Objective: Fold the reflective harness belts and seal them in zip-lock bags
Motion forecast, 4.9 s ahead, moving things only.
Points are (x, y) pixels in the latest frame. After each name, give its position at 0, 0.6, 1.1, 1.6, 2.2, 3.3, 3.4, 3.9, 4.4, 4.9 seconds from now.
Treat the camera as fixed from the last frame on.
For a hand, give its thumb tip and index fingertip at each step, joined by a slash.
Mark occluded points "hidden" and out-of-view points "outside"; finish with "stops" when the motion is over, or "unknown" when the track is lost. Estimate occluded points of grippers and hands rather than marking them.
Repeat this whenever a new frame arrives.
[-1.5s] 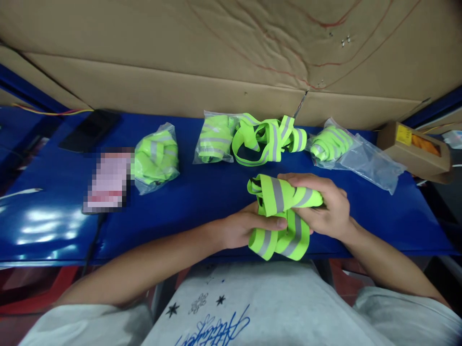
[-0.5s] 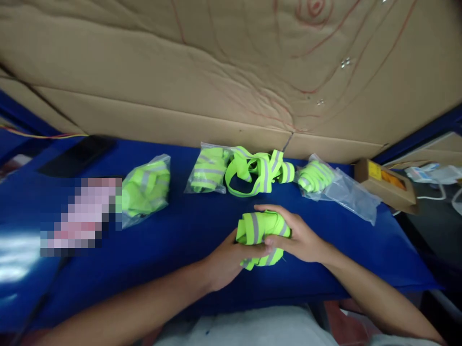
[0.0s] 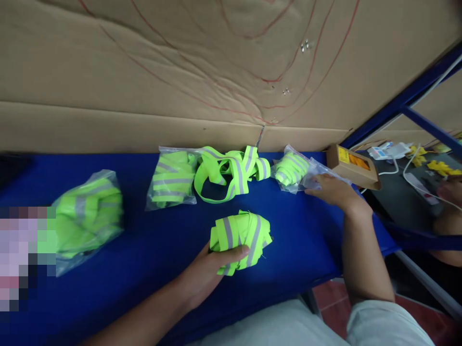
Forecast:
folded neon green reflective harness belt: (240, 240) (237, 238) (235, 231) (232, 232) (233, 230) (227, 231) (227, 228) (231, 225) stops
clear zip-lock bag: (325, 180) (318, 196) (317, 197) (284, 185) (256, 192) (266, 208) (267, 205) (256, 202) (256, 206) (252, 200)
left hand: (254, 248)/(249, 225) (249, 247)/(247, 218) (247, 244)/(244, 215) (242, 246)/(243, 210) (242, 243)/(242, 216) (243, 235)/(239, 213) (243, 236)/(239, 214) (247, 238)/(235, 211) stops
right hand: (308, 188)/(314, 180) (303, 188)/(306, 191) (308, 199)/(312, 199) (288, 201)/(287, 203) (264, 216)/(265, 218) (252, 224)/(248, 215) (251, 225)/(248, 215) (255, 220)/(249, 213) stops

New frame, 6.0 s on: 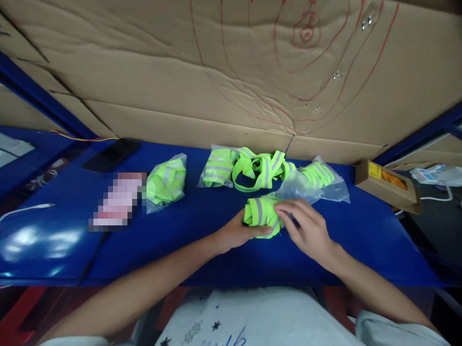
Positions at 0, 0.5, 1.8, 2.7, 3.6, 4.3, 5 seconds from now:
folded neon green reflective harness belt: (262, 215) (263, 218) (260, 198) (256, 205) stops
clear zip-lock bag: (296, 190) (308, 198) (282, 171) (281, 177) (279, 179) (282, 181) (284, 181)
left hand: (276, 230)/(272, 211) (273, 232)/(270, 199) (270, 210)/(261, 194) (266, 211)/(263, 200) (267, 212)/(261, 196) (267, 213)/(262, 198) (267, 213)/(254, 191)
right hand: (279, 215)/(273, 210) (279, 216)/(269, 208) (279, 202)/(286, 209) (267, 208)/(260, 198) (268, 207)/(260, 201) (269, 207)/(259, 201) (275, 198)/(264, 188)

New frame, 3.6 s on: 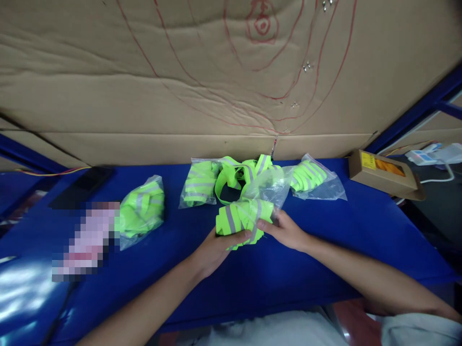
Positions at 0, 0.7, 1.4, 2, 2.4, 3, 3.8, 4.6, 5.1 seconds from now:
folded neon green reflective harness belt: (243, 220) (243, 223) (244, 222) (245, 222) (245, 221) (247, 222) (252, 226) (244, 218) (248, 224)
clear zip-lock bag: (266, 189) (269, 191) (271, 192) (274, 193) (283, 190) (316, 182) (278, 185) (231, 173) (231, 186)
left hand: (254, 232)/(250, 210) (255, 232)/(251, 212) (255, 233)/(243, 205) (256, 236)/(245, 210) (257, 236)/(245, 211) (248, 235)/(242, 215) (255, 234)/(244, 202) (249, 225)/(234, 211) (248, 233)/(240, 218)
right hand: (256, 224)/(249, 215) (257, 224)/(248, 216) (262, 214)/(252, 201) (257, 223)/(251, 206) (261, 216)/(258, 196) (282, 211)/(278, 177) (261, 228)/(260, 193) (264, 217)/(261, 205) (263, 227)/(262, 205)

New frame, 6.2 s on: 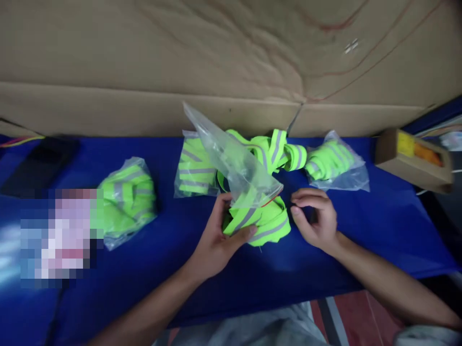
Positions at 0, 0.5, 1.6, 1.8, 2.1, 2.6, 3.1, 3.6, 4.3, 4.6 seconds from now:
folded neon green reflective harness belt: (258, 219) (270, 227) (275, 195) (275, 198) (280, 204) (269, 220) (262, 235) (258, 230) (243, 220) (246, 229)
clear zip-lock bag: (232, 160) (285, 165) (209, 170) (209, 173) (211, 183) (200, 192) (215, 185) (215, 185) (186, 180) (217, 180)
left hand: (259, 226)/(244, 202) (273, 239)/(257, 204) (244, 210)/(223, 196) (228, 204)/(228, 186) (232, 206)/(229, 197) (240, 233)/(238, 194) (258, 226)/(254, 195) (266, 224)/(259, 200) (244, 213)/(242, 191) (260, 224)/(253, 197)
right hand: (291, 211)/(296, 206) (299, 208)/(304, 208) (284, 192)/(285, 177) (284, 199)/(288, 181) (282, 209)/(291, 181) (274, 215)/(276, 193) (263, 227)/(276, 206) (284, 215)/(275, 207) (268, 214)/(266, 192) (262, 221)/(260, 208)

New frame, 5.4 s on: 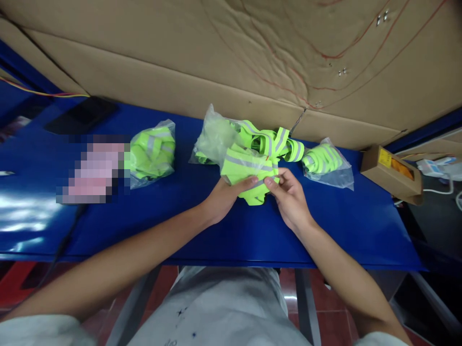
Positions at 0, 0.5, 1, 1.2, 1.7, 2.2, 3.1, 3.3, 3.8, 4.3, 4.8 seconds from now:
folded neon green reflective harness belt: (250, 175) (241, 174) (244, 178) (248, 176) (248, 180) (252, 173) (250, 174) (253, 171) (252, 163) (240, 149) (271, 200)
clear zip-lock bag: (222, 142) (214, 133) (228, 143) (233, 142) (230, 147) (228, 137) (220, 136) (226, 145) (237, 140) (233, 139) (273, 197)
left hand: (261, 179)/(259, 162) (253, 170)/(253, 159) (261, 185)/(260, 166) (261, 185)/(263, 167) (260, 191)/(263, 171) (255, 178)/(259, 160) (260, 185)/(252, 156) (264, 184)/(257, 162) (264, 188)/(262, 173) (257, 170)/(261, 168) (276, 261)/(296, 230)
right hand: (263, 180)/(267, 175) (256, 186)/(264, 177) (261, 185)/(265, 171) (263, 181)/(272, 169) (261, 188)/(267, 173) (264, 176)/(262, 174) (256, 185)/(264, 173) (258, 181)/(267, 174) (251, 188)/(261, 174) (262, 186)/(258, 171) (290, 173)/(282, 168)

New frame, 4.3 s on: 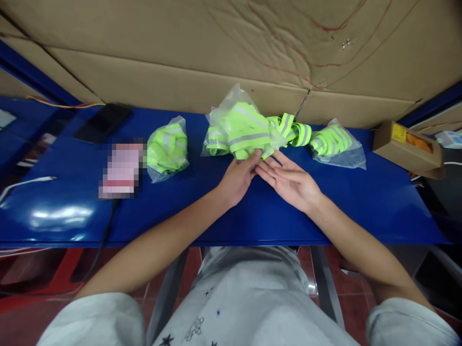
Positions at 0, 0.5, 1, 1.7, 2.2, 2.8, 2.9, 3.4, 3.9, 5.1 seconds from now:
folded neon green reflective harness belt: (250, 133) (284, 177) (262, 200) (248, 200) (250, 197) (253, 201) (253, 202) (257, 204) (260, 208) (257, 213)
clear zip-lock bag: (242, 124) (285, 174) (263, 194) (251, 192) (253, 188) (256, 194) (256, 194) (259, 197) (261, 201) (258, 208)
left hand: (267, 152)/(270, 151) (295, 226)/(312, 197) (265, 169)/(272, 170) (250, 147)/(267, 160) (247, 147)/(260, 159) (254, 154)/(264, 171) (255, 155)/(265, 170) (260, 162)/(267, 175) (264, 166)/(271, 174) (262, 164)/(262, 174)
right hand: (275, 165)/(269, 153) (301, 148)/(292, 146) (285, 168)/(282, 163) (286, 169)/(279, 170) (285, 175)/(289, 181) (282, 182)/(291, 181) (282, 181)/(287, 181) (279, 177)/(283, 178) (279, 178)/(282, 179) (269, 178)/(274, 180)

